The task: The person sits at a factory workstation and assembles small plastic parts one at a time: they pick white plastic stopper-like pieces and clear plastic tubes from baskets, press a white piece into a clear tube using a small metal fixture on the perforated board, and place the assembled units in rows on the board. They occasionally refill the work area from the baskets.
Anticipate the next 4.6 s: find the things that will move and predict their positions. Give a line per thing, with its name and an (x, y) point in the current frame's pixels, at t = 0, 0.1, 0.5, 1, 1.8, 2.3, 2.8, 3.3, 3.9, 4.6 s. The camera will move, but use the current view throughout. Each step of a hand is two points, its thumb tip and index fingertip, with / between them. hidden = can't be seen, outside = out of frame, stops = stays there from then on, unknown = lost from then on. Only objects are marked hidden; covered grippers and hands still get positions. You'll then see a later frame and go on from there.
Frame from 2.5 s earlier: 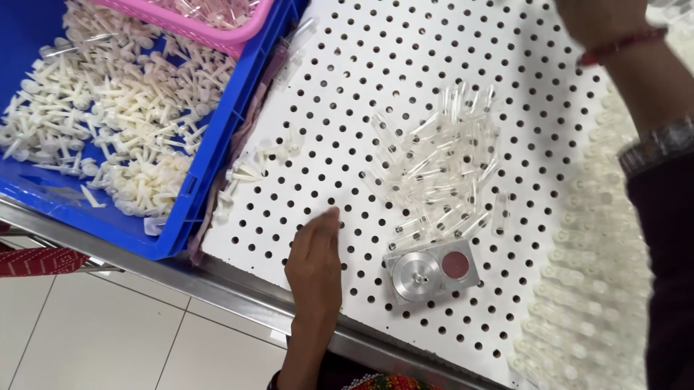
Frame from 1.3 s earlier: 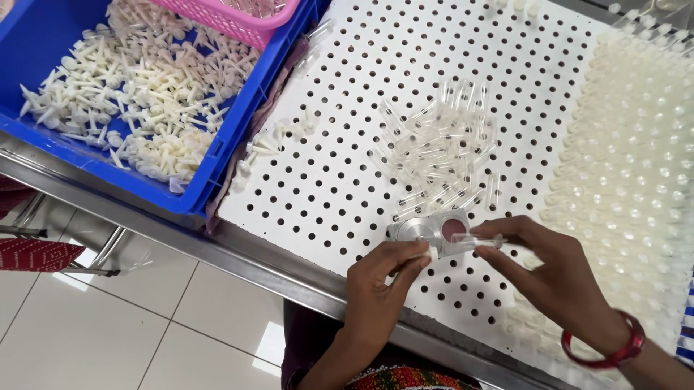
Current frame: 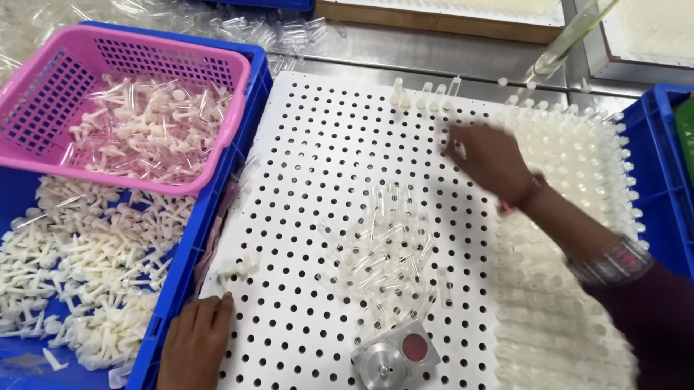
clear plastic tube: hidden hidden (449, 303) (418, 360) (429, 241) (450, 177) (472, 109) stops
white plastic stopper: hidden (218, 321) (294, 337) (393, 359) hidden hidden (465, 116) stops
clear plastic tube: hidden hidden hidden hidden hidden hidden (457, 295) (419, 350) (418, 387) (492, 96)
white plastic stopper: hidden hidden hidden hidden hidden hidden hidden outside (405, 375) hidden
left hand: (217, 327)/(227, 293) (230, 334)/(243, 302) (323, 372)/(325, 355) outside (326, 338)/(334, 305) (234, 327)/(229, 292) (304, 383)/(312, 355) outside (393, 379)/(396, 357) (257, 341)/(233, 315)
right hand: (444, 155)/(446, 137) (447, 223)/(443, 213) (451, 319)/(445, 288) (439, 375)/(422, 350) (431, 244)/(423, 232) (446, 136)/(449, 117) (455, 310)/(446, 283) (431, 371)/(416, 342) outside/(428, 381) (483, 97)/(489, 95)

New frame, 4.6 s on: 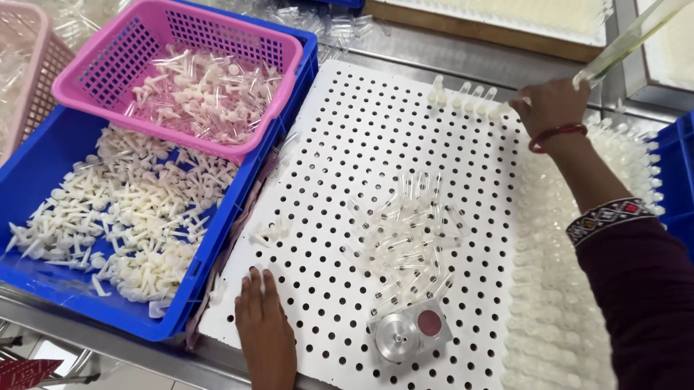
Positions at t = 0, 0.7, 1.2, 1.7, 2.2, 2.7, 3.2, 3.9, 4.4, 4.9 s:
bright pink plastic basket: (182, 76) (182, 76) (182, 76) (182, 76) (182, 76) (182, 76) (182, 76) (182, 76) (182, 76) (207, 67)
clear plastic tube: hidden hidden hidden (486, 247) (431, 321) (445, 337) (437, 309) hidden hidden hidden
white plastic stopper: hidden (277, 302) (298, 317) (322, 334) (349, 353) (422, 353) (426, 315) hidden hidden hidden
left hand: (281, 303)/(263, 275) (288, 298)/(276, 283) (289, 298)/(287, 288) (312, 336)/(315, 316) (341, 376)/(347, 355) (417, 363)/(416, 342) (419, 331)/(429, 312) (222, 358)/(218, 336) (137, 272)/(104, 253) (206, 111)/(163, 126)
right hand: (513, 102)/(520, 101) (517, 128)/(521, 122) (493, 111)/(496, 104) (479, 263)/(481, 240) (455, 345)/(432, 325) (465, 339)/(453, 319) (450, 308)/(438, 298) (506, 104)/(521, 94) (211, 208)/(202, 194) (218, 232)/(223, 228)

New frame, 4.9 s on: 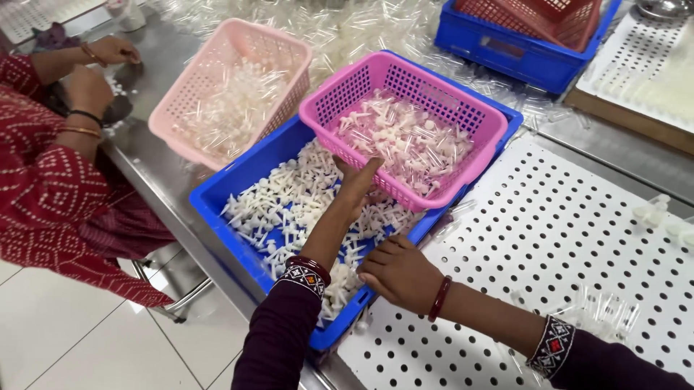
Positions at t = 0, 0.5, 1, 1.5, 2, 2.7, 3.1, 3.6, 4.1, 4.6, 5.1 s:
bright pink plastic basket: (403, 130) (386, 73) (329, 60) (380, 100) (389, 129) stops
handful of white plastic stoppers: hidden hidden hidden hidden hidden (332, 243) (336, 239) (320, 200) (405, 257) (430, 280) (415, 291)
left hand: (381, 161)/(337, 159) (354, 140)/(316, 120) (324, 138)/(281, 129) (358, 151)/(323, 134) (322, 171)/(325, 172) (317, 225)/(308, 225) (315, 207)/(311, 212) (299, 197)/(306, 194) (385, 269)/(389, 252) (405, 266)/(408, 246) (387, 291)/(389, 272)
right hand: (364, 276)/(366, 272) (402, 198)/(397, 186) (364, 200)/(361, 195) (343, 249)/(329, 234) (372, 230)/(357, 204) (344, 284)/(328, 219) (355, 265)/(320, 236) (331, 187)/(324, 192) (431, 247)/(406, 235) (453, 243)/(425, 245) (462, 256)/(430, 256)

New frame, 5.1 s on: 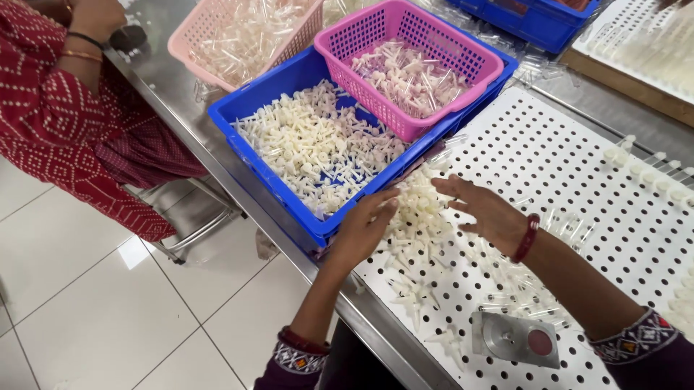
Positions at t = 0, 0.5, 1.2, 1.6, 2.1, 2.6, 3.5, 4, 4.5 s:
handful of white plastic stoppers: (418, 222) (418, 222) (410, 203) (404, 219) (404, 219) (404, 219) (406, 234) stops
small pinch of white stoppers: hidden hidden hidden hidden (327, 132) (416, 192) hidden hidden hidden
left hand: (395, 204)/(398, 193) (362, 295)/(356, 272) (392, 241)/(381, 222) (409, 267)/(398, 248) (408, 271)/(385, 244) (435, 328)/(403, 279) (433, 288)/(420, 250) (430, 305)/(433, 287) (434, 299)/(434, 285)
right hand: (465, 178)/(433, 187) (415, 323)/(388, 299) (411, 249)/(399, 232) (322, 172)/(308, 125) (325, 138)/(318, 129) (417, 202)/(404, 195) (443, 259)/(433, 214) (447, 190)/(440, 176) (454, 182)/(450, 174)

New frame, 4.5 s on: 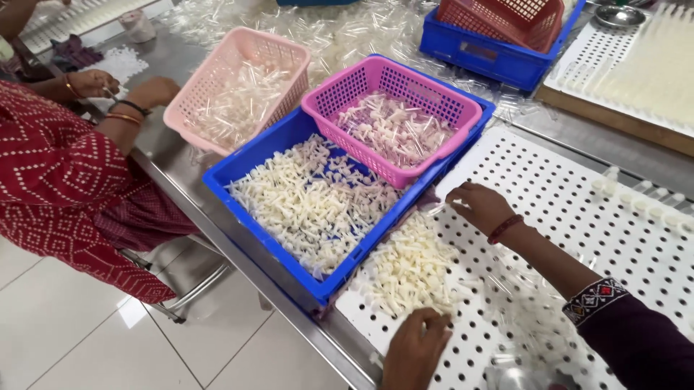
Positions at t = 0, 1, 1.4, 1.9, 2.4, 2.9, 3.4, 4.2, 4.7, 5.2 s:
clear plastic tube: hidden hidden (594, 380) outside outside (556, 370) (541, 363) (535, 374) hidden hidden
white plastic stopper: hidden hidden (433, 330) (463, 372) outside (473, 354) (490, 358) (520, 366) hidden hidden
left hand: (448, 334)/(446, 319) (446, 348)/(440, 341) (429, 336)/(432, 324) (452, 373)/(457, 360) outside/(480, 387) (467, 360)/(470, 348) outside/(472, 382) (513, 381)/(527, 365) (457, 337)/(465, 312) (442, 336)/(457, 316)
right hand: (452, 209)/(448, 202) (580, 336)/(569, 301) (603, 389)/(605, 378) outside outside (571, 383)/(564, 362) (553, 388)/(545, 359) (553, 388)/(540, 372) (605, 201)/(612, 196) (604, 179)/(605, 179)

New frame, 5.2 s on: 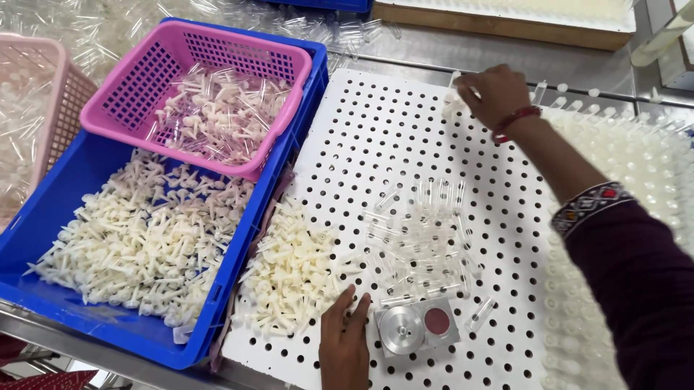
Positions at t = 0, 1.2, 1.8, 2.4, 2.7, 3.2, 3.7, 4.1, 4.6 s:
clear plastic tube: hidden hidden hidden (460, 307) (440, 321) (447, 345) (462, 198) hidden hidden
white plastic stopper: hidden hidden hidden (348, 367) (389, 374) (432, 348) hidden hidden hidden
left hand: (361, 322)/(367, 297) (360, 317)/(354, 291) (362, 326)/(359, 313) (362, 368)/(357, 356) (387, 389)/(386, 374) (424, 354)/(427, 333) (378, 330)/(378, 302) (360, 329)/(362, 298) (361, 327)/(358, 312)
right hand: (459, 90)/(461, 89) (550, 93)/(540, 93) (389, 198)/(384, 193) (469, 316)/(458, 292) (459, 335)/(439, 309) (465, 359)/(460, 335) (463, 196)/(460, 188) (459, 100)/(466, 90) (373, 218)/(374, 208)

